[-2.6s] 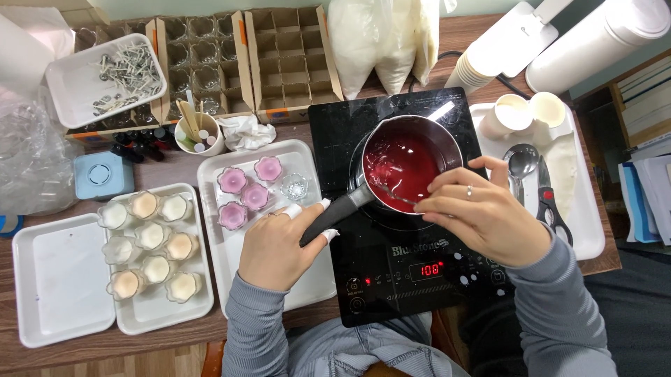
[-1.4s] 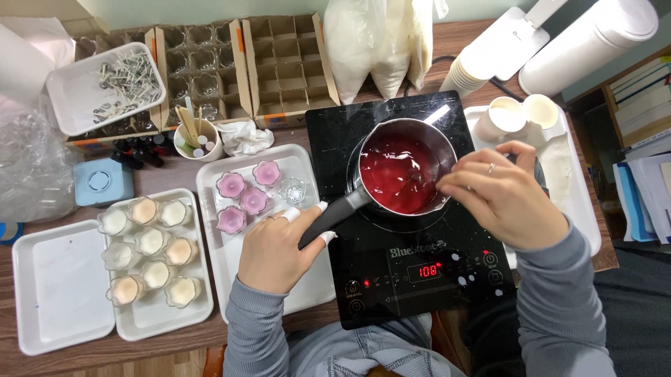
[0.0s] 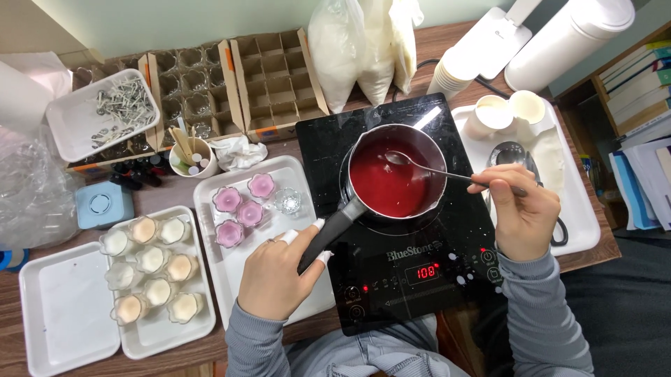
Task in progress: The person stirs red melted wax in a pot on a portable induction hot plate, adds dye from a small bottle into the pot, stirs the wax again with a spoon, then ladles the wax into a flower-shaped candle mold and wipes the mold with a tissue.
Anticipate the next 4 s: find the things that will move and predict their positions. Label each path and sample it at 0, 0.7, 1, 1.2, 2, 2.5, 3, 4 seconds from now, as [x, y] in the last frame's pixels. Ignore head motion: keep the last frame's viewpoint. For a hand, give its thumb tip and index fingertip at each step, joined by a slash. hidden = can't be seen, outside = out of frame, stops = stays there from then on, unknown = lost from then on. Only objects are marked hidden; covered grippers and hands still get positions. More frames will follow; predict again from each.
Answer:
steel saucepan with black handle: [394, 175] [392, 173] [392, 173] [391, 173] [393, 174] [384, 178] stops
small long-handled metal spoon: [449, 174] [446, 180] [449, 177] [449, 179] [474, 158] [579, 160] [555, 193] [508, 193]
right hand: [492, 176]/[480, 176] [486, 186]/[475, 183] [493, 188]/[481, 184] [493, 189]/[481, 187] [547, 174]/[523, 169] [607, 209]/[599, 198] [560, 224]/[558, 217] [510, 225]/[511, 220]

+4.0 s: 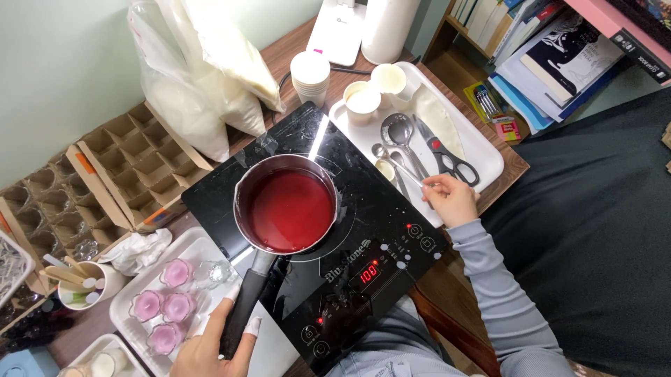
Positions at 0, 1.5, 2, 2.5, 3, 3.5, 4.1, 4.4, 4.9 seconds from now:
steel saucepan with black handle: [285, 207] [284, 207] [285, 206] [287, 205] [293, 207] [290, 212] [273, 237] [272, 227] [286, 223]
small long-handled metal spoon: [402, 169] [378, 166] stops
large metal spoon with patterned handle: [411, 154] [409, 152] [410, 151] [422, 138] [403, 132] [322, 206] [303, 212] [300, 222] [314, 222]
left hand: [257, 322]/[234, 287] [256, 322]/[232, 287] [257, 322]/[230, 290] [259, 321]/[234, 287] [257, 330]/[240, 286] [256, 333]/[235, 297] [290, 366]/[278, 332] [294, 356]/[299, 324] [347, 317]/[358, 296]
right hand: [424, 189]/[424, 183] [416, 165]/[420, 167] [418, 161]/[422, 162] [429, 151]/[429, 153] [431, 143]/[424, 145] [360, 196]/[353, 194] [358, 195]/[346, 197] [360, 195]/[349, 203] [364, 202]/[353, 203]

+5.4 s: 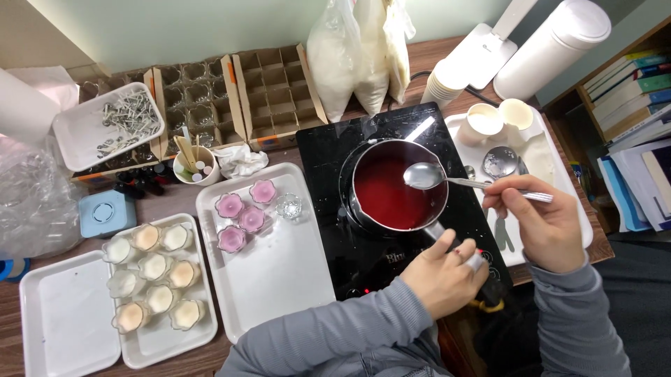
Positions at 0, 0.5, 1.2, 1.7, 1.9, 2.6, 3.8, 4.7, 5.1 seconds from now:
steel saucepan with black handle: [399, 187] [387, 177] [392, 178] [395, 182] stops
large metal spoon with patterned handle: [472, 184] [497, 185] [481, 175] [486, 174] [494, 172] [441, 188] [427, 194] [432, 203] [442, 204]
clear glass flower-shaped candle mold: [291, 207] [291, 207] [291, 207] [291, 207] [291, 207] [291, 207] [291, 207] [287, 219] [297, 227]
left hand: [471, 276]/[471, 265] [488, 223]/[480, 212] [511, 196]/[507, 185] [506, 218]/[504, 202] [489, 272]/[497, 240] [300, 228]/[280, 202] [287, 229]/[288, 220] [282, 235]/[278, 226] [285, 233]/[285, 229]
right hand: [507, 194]/[492, 188] [537, 201]/[521, 197] [517, 188]/[501, 180] [527, 188]/[511, 185] [544, 185]/[530, 180] [478, 197]/[467, 192] [463, 200]/[453, 193] [466, 212]/[459, 206] [474, 215]/[467, 211]

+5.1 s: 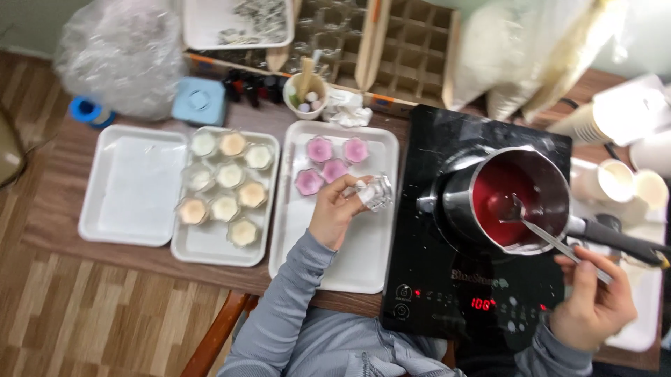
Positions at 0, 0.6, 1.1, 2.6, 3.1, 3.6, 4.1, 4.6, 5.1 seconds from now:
large metal spoon with patterned handle: [548, 238] [528, 224] [526, 215] [556, 236] [542, 227] [513, 226] [537, 216] [565, 218] [569, 234]
clear glass flower-shaped candle mold: [376, 193] [453, 214] [466, 210] [522, 200] [496, 205] [476, 215] [486, 213] [517, 204] [518, 201]
left hand: [368, 195]/[369, 191] [438, 237]/[432, 192] [446, 231]/[435, 182] [497, 220]/[488, 145] [463, 227]/[445, 164] [443, 236]/[432, 182] [457, 232]/[442, 177] [488, 224]/[481, 158] [493, 220]/[485, 155]
right hand: [585, 266]/[578, 258] [582, 252]/[571, 240] [582, 256]/[575, 244] [643, 286]/[630, 275] [597, 257]/[587, 248] [570, 248]/[558, 238] [605, 252]/[596, 244] [655, 257]/[635, 250] [645, 275]/[630, 269]

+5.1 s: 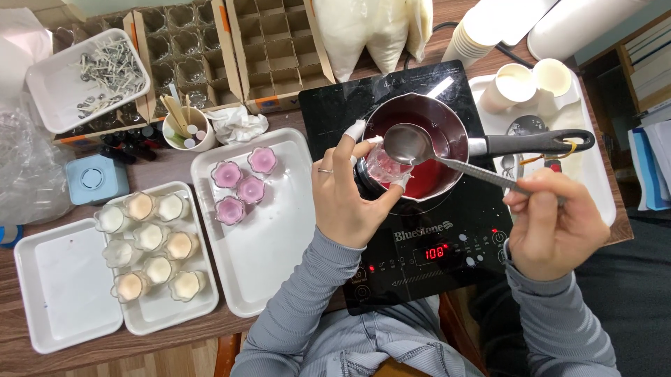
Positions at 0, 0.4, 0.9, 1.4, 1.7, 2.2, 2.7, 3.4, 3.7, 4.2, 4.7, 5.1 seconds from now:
large metal spoon with patterned handle: [468, 170] [474, 160] [441, 168] [430, 170] [443, 161] [479, 136] [473, 154] [472, 144] [442, 163] [426, 166] [457, 146] [476, 129]
clear glass flower-shaped candle mold: [387, 165] [382, 166] [352, 176] [348, 181] [359, 178] [387, 161] [391, 155] [379, 164] [357, 171] [352, 174] [369, 168] [388, 153]
left hand: [397, 184]/[354, 128] [395, 185]/[349, 132] [364, 195]/[310, 150] [359, 200]/[311, 157] [369, 198]/[321, 152] [397, 182]/[355, 124] [403, 174]/[360, 115] [388, 186]/[342, 130] [366, 194]/[313, 141] [363, 197]/[309, 149] [378, 190]/[326, 136] [397, 173]/[355, 115]
right hand: [541, 184]/[527, 183] [563, 175]/[546, 174] [489, 173]/[478, 168] [490, 172]/[478, 167] [507, 166]/[495, 162] [567, 144]/[549, 146] [552, 166]/[537, 164] [547, 153]/[536, 153] [494, 168]/[482, 163] [486, 166]/[474, 162] [528, 152]/[516, 148] [562, 135]/[545, 137]

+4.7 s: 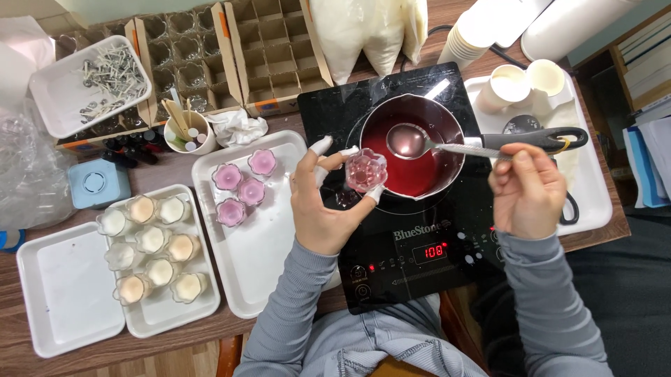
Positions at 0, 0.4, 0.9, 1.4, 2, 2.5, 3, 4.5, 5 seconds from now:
large metal spoon with patterned handle: [452, 148] [470, 131] [462, 146] [470, 147] [438, 164] [427, 169] [460, 140] [478, 137] [441, 157]
clear glass flower-shaped candle mold: [366, 171] [384, 155] [387, 152] [385, 155] [354, 173] [347, 177] [368, 168] [382, 161] [341, 182]
left hand: [375, 192]/[323, 140] [393, 175]/[350, 119] [400, 169]/[356, 111] [397, 174]/[353, 120] [365, 194]/[309, 147] [357, 199]/[299, 159] [377, 190]/[324, 139] [391, 181]/[345, 130] [354, 205]/[295, 158]
right hand: [522, 153]/[510, 149] [554, 136]/[536, 138] [538, 151]/[523, 152] [556, 153]/[539, 156] [486, 165]/[475, 161] [485, 167]/[473, 163] [533, 144]/[521, 145] [559, 145]/[540, 147] [499, 159]/[488, 156]

